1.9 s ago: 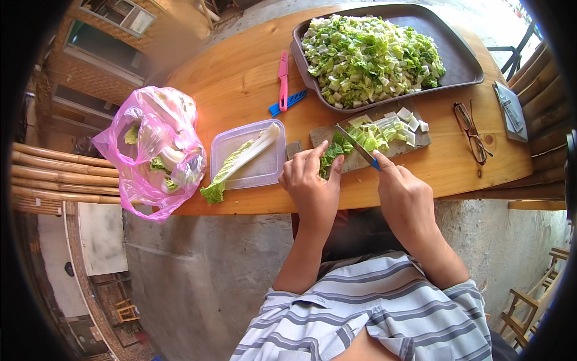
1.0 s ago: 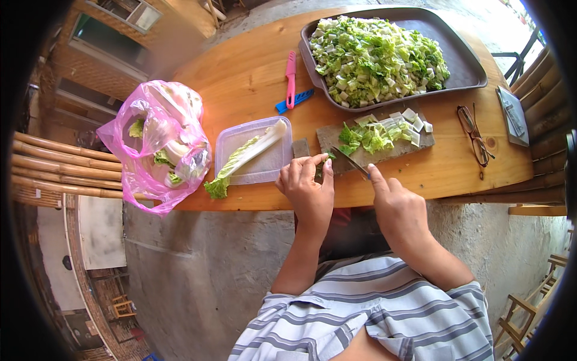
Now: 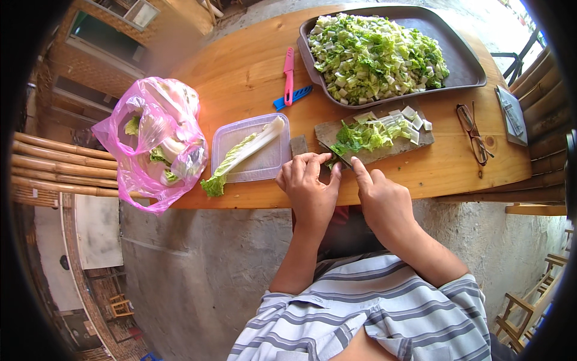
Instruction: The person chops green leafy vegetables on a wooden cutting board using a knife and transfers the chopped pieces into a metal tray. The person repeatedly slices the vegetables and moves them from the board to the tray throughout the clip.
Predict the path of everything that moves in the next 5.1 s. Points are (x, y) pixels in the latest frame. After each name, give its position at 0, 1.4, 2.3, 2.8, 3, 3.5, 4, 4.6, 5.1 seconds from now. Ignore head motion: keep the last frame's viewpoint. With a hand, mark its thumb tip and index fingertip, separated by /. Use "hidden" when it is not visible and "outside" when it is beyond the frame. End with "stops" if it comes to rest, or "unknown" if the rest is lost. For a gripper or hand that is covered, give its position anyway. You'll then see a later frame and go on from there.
blue-handled knife: (345, 162) (348, 178) (362, 157) (378, 153) (386, 149) (398, 152) (398, 157) (363, 176) (356, 179)
bunch of green cabbage leaves: (331, 162) (330, 160) (326, 161) (340, 79) hidden hidden hidden hidden hidden
small green leaf piece: hidden hidden hidden hidden hidden hidden (344, 149) (335, 161) (336, 161)
left hand: (335, 167)/(328, 157) (328, 166)/(323, 162) (325, 162)/(318, 152) (332, 80)/(329, 76) (336, 51)/(333, 39) (340, 156)/(337, 136) (341, 156)/(338, 148) (331, 168)/(329, 161) (332, 168)/(328, 164)
right hand: (367, 191)/(357, 159) (369, 213)/(365, 178) (380, 182)/(373, 158) (397, 177)/(391, 158) (404, 172)/(399, 153) (413, 175)/(408, 155) (414, 181)/(409, 161) (382, 198)/(377, 174) (372, 208)/(369, 179)

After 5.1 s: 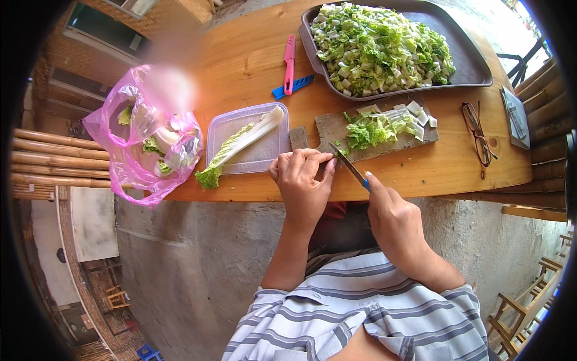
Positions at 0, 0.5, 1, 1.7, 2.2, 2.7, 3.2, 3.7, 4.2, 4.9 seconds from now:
blue-handled knife: (357, 174) (349, 168) (387, 159) (433, 152) (420, 158) (375, 172) (361, 167) (353, 170) (352, 172) (375, 168)
small green leaf piece: (336, 154) (323, 155) (337, 149) hidden hidden hidden hidden hidden hidden hidden
small green leaf piece: hidden hidden hidden hidden (341, 135) (323, 154) (328, 155) (327, 158) (329, 159) (319, 156)
left hand: (332, 161)/(328, 157) (325, 160)/(319, 158) (339, 156)/(335, 153) (348, 112)/(339, 104) (337, 142)/(330, 139) (316, 158)/(311, 144) (320, 161)/(320, 155) (321, 173)/(328, 158) (325, 174)/(326, 165) (320, 161)/(318, 154)
right hand: (373, 205)/(370, 174) (369, 200)/(362, 167) (403, 182)/(399, 162) (444, 180)/(441, 159) (432, 182)/(428, 163) (393, 192)/(388, 172) (381, 188)/(373, 164) (377, 191)/(366, 168) (377, 193)/(365, 169) (400, 184)/(388, 164)

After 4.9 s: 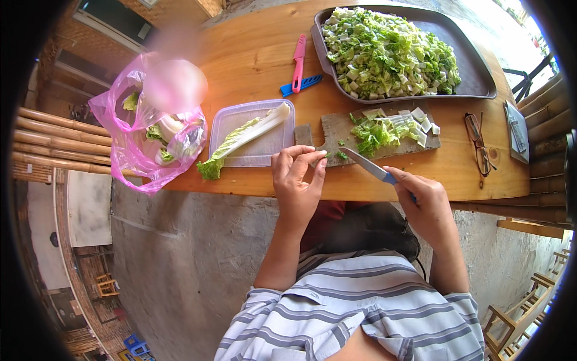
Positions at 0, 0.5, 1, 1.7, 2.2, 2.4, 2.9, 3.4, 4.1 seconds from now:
blue-handled knife: (377, 171) (408, 167) (430, 167) (425, 171) (402, 176) (374, 175) (361, 167) (354, 169) (370, 172)
small green leaf piece: (323, 154) (340, 146) hidden hidden hidden hidden hidden hidden hidden
small green leaf piece: hidden hidden hidden (363, 142) (331, 148) (329, 147) (331, 149) (330, 151) (329, 146)
left hand: (323, 160)/(321, 153) (338, 149)/(334, 142) (363, 78)/(362, 68) (358, 142)/(355, 135) (331, 157)/(329, 140) (330, 156)/(326, 139) (332, 158)/(322, 151) (331, 161)/(323, 155) (324, 154)/(318, 146)
right hand: (400, 188)/(390, 168) (425, 185)/(420, 168) (444, 190)/(439, 169) (438, 193)/(434, 175) (418, 194)/(414, 177) (391, 195)/(387, 174) (382, 191)/(375, 167) (378, 192)/(368, 168) (390, 194)/(383, 169)

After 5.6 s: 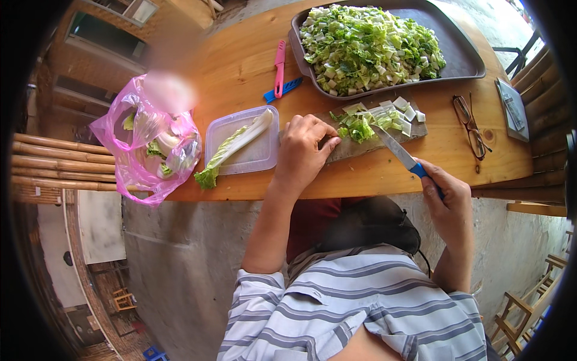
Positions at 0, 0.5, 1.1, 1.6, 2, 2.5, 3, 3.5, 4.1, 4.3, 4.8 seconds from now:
blue-handled knife: (406, 158) (357, 160) (336, 152) (392, 158) (410, 156) (442, 157) (430, 162) (428, 164) (396, 167) (363, 165) (349, 166)
small green leaf piece: (342, 133) (327, 142) (325, 142) (331, 140) (346, 19) hidden hidden hidden hidden hidden hidden
small green leaf piece: hidden hidden hidden hidden hidden hidden hidden (345, 132) (329, 145) stops
left hand: (336, 141)/(331, 133) (326, 149)/(320, 145) (321, 146)/(316, 144) (334, 141)/(328, 139) (348, 24)/(339, 17) (355, 90)/(352, 82) (344, 130)/(340, 123) (336, 135)/(338, 126) (321, 160)/(319, 145) (324, 158)/(321, 146) (324, 156)/(323, 148)
right hand: (423, 181)/(418, 161) (376, 181)/(371, 159) (359, 186)/(352, 154) (407, 182)/(404, 163) (423, 181)/(421, 163) (452, 181)/(449, 163) (440, 186)/(438, 168) (438, 188)/(436, 171) (410, 191)/(407, 170) (382, 191)/(377, 165) (367, 196)/(361, 165)

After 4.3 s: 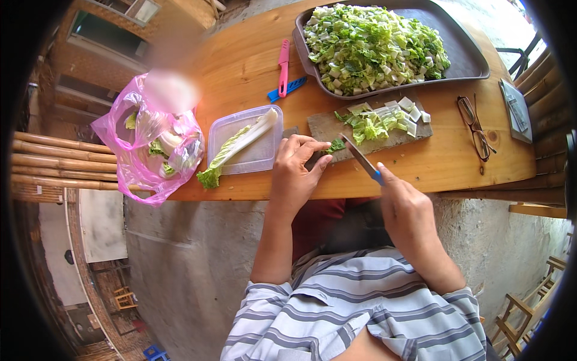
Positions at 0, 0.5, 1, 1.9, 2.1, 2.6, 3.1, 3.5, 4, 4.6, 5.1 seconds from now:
blue-handled knife: (368, 166) (354, 166) (350, 160) (412, 161) (417, 161) (428, 161) (418, 170) (412, 170) (384, 165) (358, 155) (373, 159)
small green leaf piece: (334, 146) (334, 147) (321, 143) (345, 36) (363, 15) hidden hidden hidden hidden hidden hidden
pale green ribbed leaf piece: hidden hidden hidden hidden hidden (356, 130) (350, 133) (346, 144) (346, 146) (331, 151) (331, 148)
left hand: (328, 158)/(326, 146) (328, 156)/(327, 148) (320, 149)/(316, 143) (347, 42)/(339, 39) (363, 21)/(359, 13) (339, 117)/(333, 106) (323, 142)/(318, 141) (338, 150)/(331, 136) (342, 152)/(339, 140) (340, 152)/(332, 144) (338, 150)/(329, 141)
right hand: (387, 192)/(382, 166) (372, 197)/(366, 166) (377, 192)/(364, 159) (427, 183)/(422, 168) (433, 184)/(429, 170) (441, 184)/(436, 168) (433, 193)/(427, 177) (427, 192)/(422, 178) (404, 187)/(399, 171) (379, 181)/(372, 156) (392, 183)/(386, 157)

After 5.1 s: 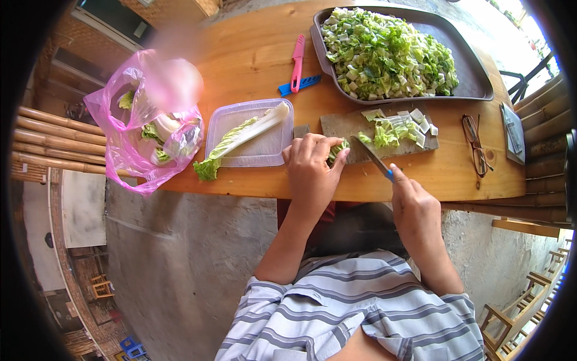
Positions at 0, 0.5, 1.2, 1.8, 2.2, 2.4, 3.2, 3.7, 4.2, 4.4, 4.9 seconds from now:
blue-handled knife: (380, 165) (362, 167) (371, 171) (405, 168) (415, 167) (421, 168) (440, 166) (424, 168) (362, 164) (359, 163) (370, 168)
pale green ribbed leaf piece: (339, 150) (337, 155) (331, 152) (352, 147) (359, 135) (353, 116) hidden hidden hidden hidden hidden
white cabbage stem piece: (372, 114) (372, 114) (372, 114) (372, 114) (372, 114) (372, 114) (377, 114) (349, 133) (346, 145) (345, 146) (336, 144)
left hand: (346, 152)/(338, 143) (344, 160)/(334, 147) (335, 155)/(333, 145) (355, 151)/(355, 137) (358, 139)/(356, 132) (347, 118)/(346, 112) (367, 119)/(365, 108) (340, 139)/(341, 132) (338, 155)/(338, 148) (339, 154)/(339, 149) (335, 148)/(332, 143)
right hand: (396, 190)/(393, 164) (379, 193)/(376, 167) (389, 196)/(385, 172) (418, 190)/(416, 173) (426, 191)/(425, 175) (431, 192)/(430, 176) (450, 190)/(447, 174) (432, 193)/(431, 176) (376, 192)/(376, 166) (373, 193)/(373, 165) (387, 188)/(383, 172)

